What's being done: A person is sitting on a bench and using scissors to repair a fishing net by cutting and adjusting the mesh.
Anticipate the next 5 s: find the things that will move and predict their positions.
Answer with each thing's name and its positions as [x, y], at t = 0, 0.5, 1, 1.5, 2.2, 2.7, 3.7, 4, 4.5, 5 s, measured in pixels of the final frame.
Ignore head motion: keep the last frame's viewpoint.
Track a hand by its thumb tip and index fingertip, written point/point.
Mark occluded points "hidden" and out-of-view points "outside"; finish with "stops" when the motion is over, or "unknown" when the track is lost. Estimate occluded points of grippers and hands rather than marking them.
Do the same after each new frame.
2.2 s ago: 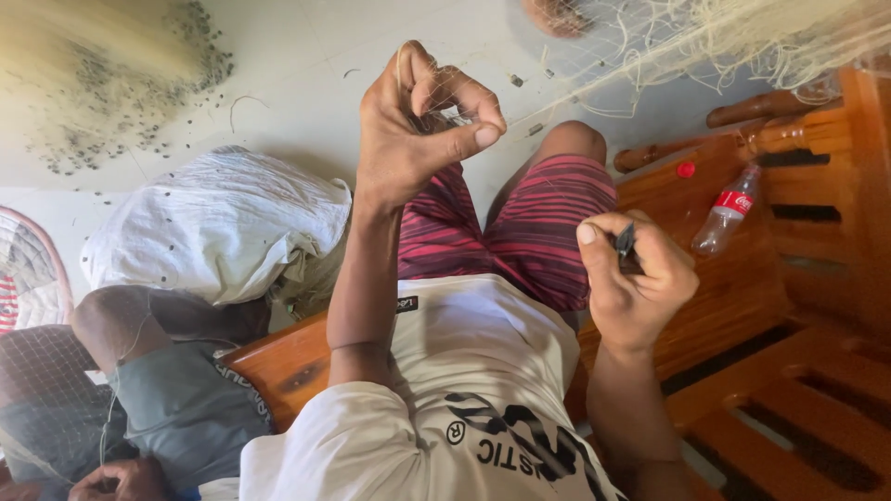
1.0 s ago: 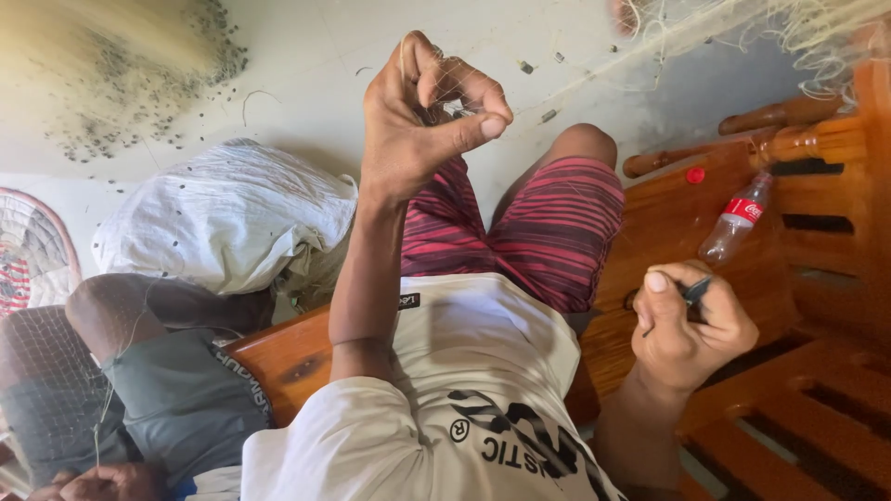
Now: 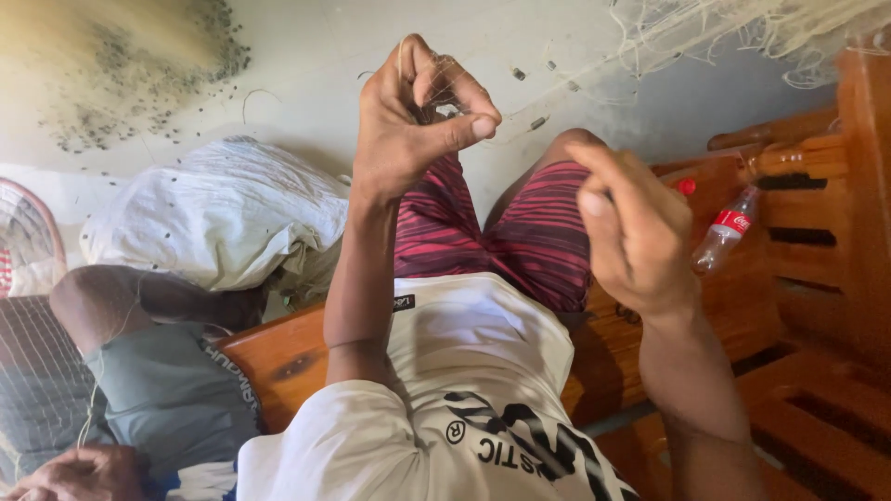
black netting needle: [627, 202] [547, 136] [517, 153] [488, 156] [529, 176] [524, 175] [589, 206] [541, 257] [558, 232] [554, 202]
pale fishing net with small weights: [579, 75] [565, 92] [552, 109] [583, 116] [589, 117] [587, 121] [576, 109] stops
left hand: [496, 121]/[422, 100] [485, 138]/[407, 111] [499, 156]/[426, 121] [473, 160]/[433, 118] [503, 153]/[431, 122] [509, 154]/[435, 124] [505, 138]/[429, 120] [505, 144]/[429, 126] stops
right hand: [590, 189]/[575, 149] [556, 123]/[523, 100] [524, 161]/[534, 124] [478, 188]/[508, 218] [534, 190]/[529, 171] [527, 182]/[521, 163] [578, 212]/[573, 190] [519, 254]/[514, 242] [533, 222]/[546, 191] [524, 183]/[534, 158]

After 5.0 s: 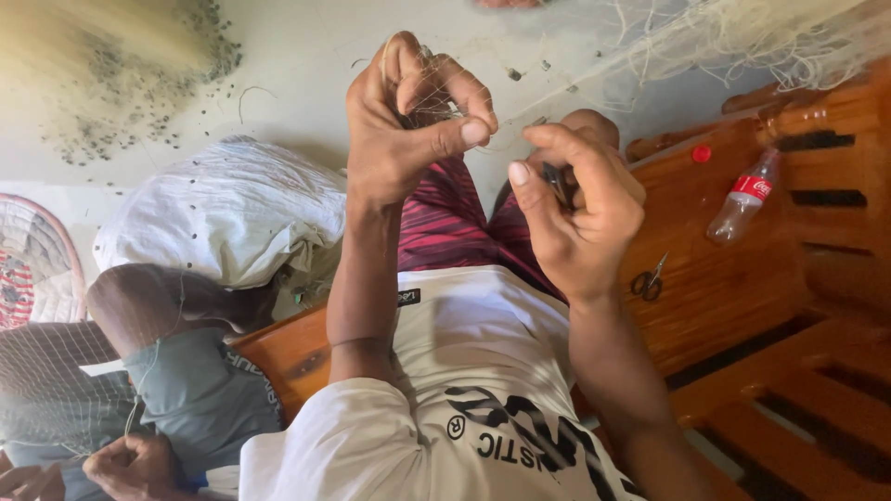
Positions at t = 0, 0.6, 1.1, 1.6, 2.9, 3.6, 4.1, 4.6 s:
black netting needle: [554, 181] [565, 244] [520, 261] [575, 292] [707, 240] [591, 274] [513, 242] hidden
pale fishing net with small weights: [576, 81] [582, 88] [572, 95] [579, 98] [597, 98] [606, 92] [644, 137] [635, 107]
left hand: [493, 126]/[407, 104] [501, 129]/[413, 111] [500, 136]/[415, 118] [498, 138]/[421, 128] [509, 144]/[426, 127] [494, 127]/[436, 121] [478, 210]/[468, 167] [493, 122]/[453, 141]
right hand: [520, 163]/[530, 135] [528, 211]/[528, 201] [492, 244]/[494, 230] [537, 285]/[531, 273] [657, 242]/[651, 241] [556, 280]/[549, 262] [486, 219]/[480, 199] [526, 235]/[523, 196]

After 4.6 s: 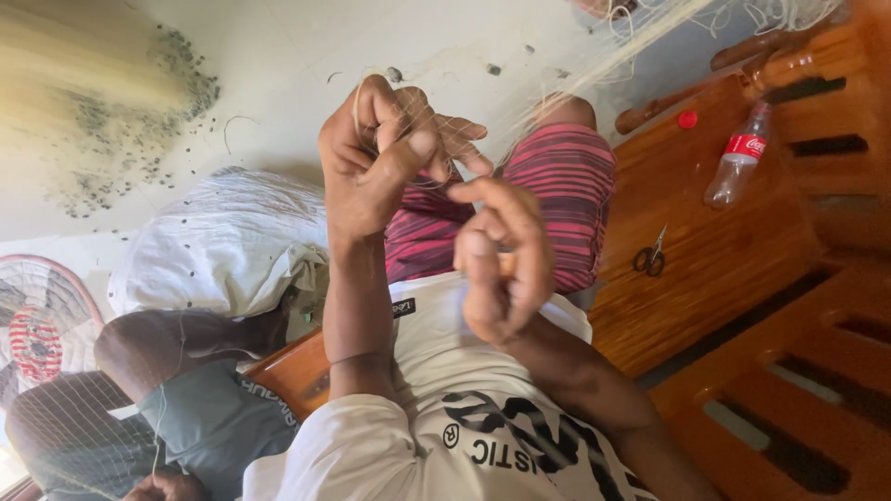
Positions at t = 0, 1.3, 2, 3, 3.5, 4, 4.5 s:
black netting needle: hidden [496, 156] [483, 164] [485, 157] [485, 153] [489, 293] hidden
pale fishing net with small weights: [568, 92] [528, 110] [512, 116] [528, 100] [534, 105] [510, 89] [526, 95]
left hand: [429, 129]/[392, 153] [437, 120]/[390, 144] [424, 122]/[375, 141] [431, 127]/[381, 147] [427, 131]/[378, 150] [416, 133]/[355, 136] [453, 154]/[367, 138]
right hand: [482, 236]/[477, 196] [503, 166]/[513, 158] [490, 173]/[505, 170] [544, 190]/[528, 168] [496, 156]/[495, 143] [518, 305]/[486, 265] [224, 384]/[207, 384]

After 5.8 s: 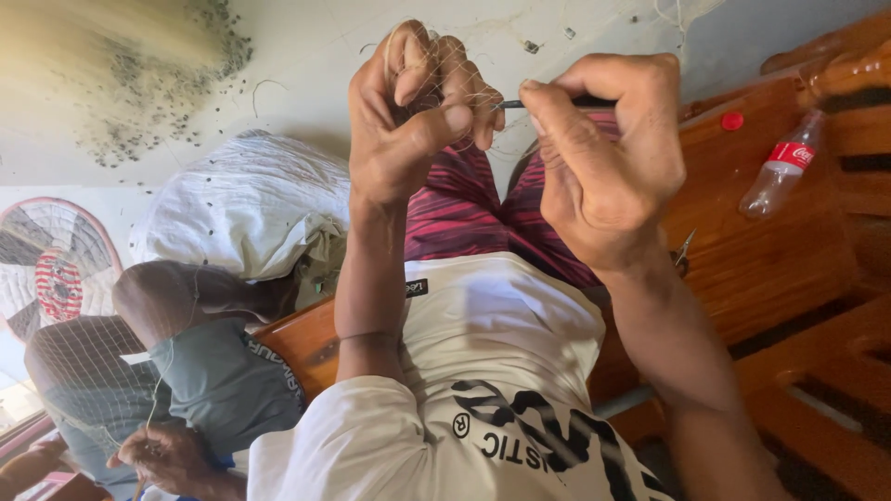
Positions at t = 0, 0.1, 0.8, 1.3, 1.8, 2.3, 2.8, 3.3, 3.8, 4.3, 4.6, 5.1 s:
black netting needle: [560, 102] [559, 108] [522, 231] [500, 307] [555, 177] [542, 206] [514, 247] [546, 263] [657, 266] [591, 247] [554, 236] [580, 173]
pale fishing net with small weights: [536, 63] [541, 67] [577, 68] [582, 92] [589, 95] [575, 92] [562, 96] [558, 108] [572, 104] [578, 92] [571, 93] [570, 95]
left hand: [473, 112]/[406, 98] [477, 114]/[410, 101] [498, 135]/[433, 118] [495, 122]/[482, 81] [466, 109]/[472, 108] [458, 104]/[464, 106] [460, 112]/[468, 111] [460, 120]/[467, 118] [471, 135]/[481, 136] [466, 134]/[477, 136] [462, 136]/[469, 134] [474, 129]/[478, 132]
right hand: [545, 108]/[529, 79] [545, 114]/[529, 86] [484, 146]/[482, 109] [497, 308]/[502, 304] [525, 187]/[521, 169] [499, 181]/[495, 158] [477, 214]/[466, 195] [495, 236]/[479, 231] [592, 251]/[573, 242] [507, 217]/[491, 213] [506, 207]/[510, 176] [500, 141]/[501, 136]

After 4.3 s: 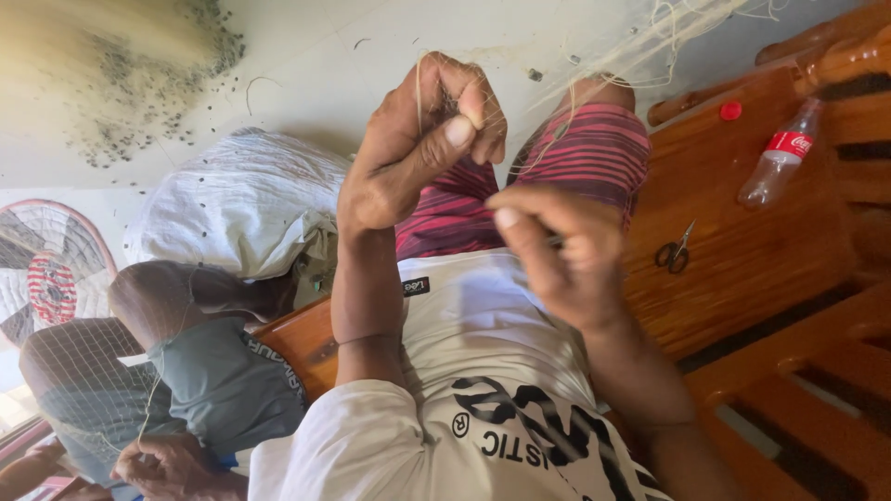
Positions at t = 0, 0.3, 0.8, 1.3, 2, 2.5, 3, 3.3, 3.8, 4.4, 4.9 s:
black netting needle: [592, 236] [555, 226] [580, 162] [657, 181] [721, 178] [664, 199] [698, 215] [640, 192] [541, 152] [545, 122] [531, 128]
pale fishing net with small weights: [579, 78] [571, 79] [570, 82] [555, 72] [576, 74] [562, 44] [513, 76] [494, 78] [523, 77] [530, 73] [529, 71]
left hand: [466, 123]/[476, 126] [461, 126]/[468, 124] [473, 119]/[477, 122] [459, 97]/[465, 98] [482, 108]/[484, 123] [444, 64]/[448, 63] [419, 38]/[422, 32] [417, 48]/[421, 40] [449, 74]/[448, 71] [465, 91]/[465, 85] [471, 94]/[475, 87]
right hand: [507, 208]/[491, 205] [506, 199]/[510, 167] [499, 131]/[500, 127] [575, 176]/[551, 170] [650, 166]/[626, 161] [649, 213]/[672, 127] [705, 234]/[685, 176] [656, 195]/[654, 159] [552, 160]/[539, 128] [561, 140]/[551, 93] [540, 145]/[541, 89]

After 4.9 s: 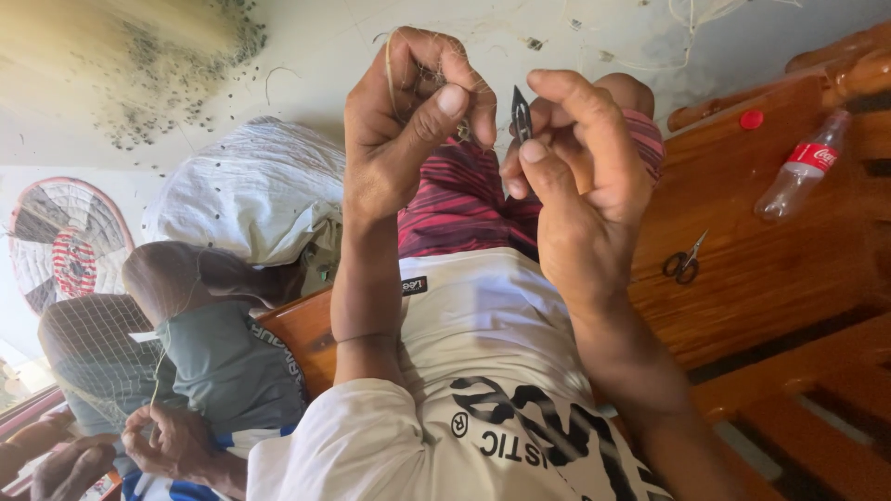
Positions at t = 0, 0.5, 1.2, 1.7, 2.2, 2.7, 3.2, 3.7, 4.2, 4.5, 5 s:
black netting needle: [522, 125] [526, 141] [509, 153] [549, 134] [574, 122] [547, 139] [585, 177] [689, 118] [660, 143] [573, 135] [591, 107]
pale fishing net with small weights: [518, 67] [533, 75] [542, 51] [552, 99] [545, 74] [554, 77] [553, 85] [548, 78] [524, 75] [524, 74] [527, 65]
left hand: [458, 88]/[465, 81] [473, 105]/[476, 95] [477, 116]/[487, 100] [463, 153]/[459, 133] [472, 98]/[469, 122] [479, 92]/[478, 119] [464, 89]/[468, 114] [475, 126]/[442, 106] [465, 134]/[440, 120] [468, 129]/[440, 110] [458, 128]/[437, 109]
right hand: [530, 143]/[534, 87] [552, 150]/[579, 100] [486, 171]/[473, 117] [671, 46]/[640, 86] [570, 101]/[542, 112] [552, 132]/[548, 124] [582, 191]/[592, 157] [701, 145]/[703, 108] [610, 160]/[605, 99] [584, 82]/[582, 104] [615, 59]/[599, 87]

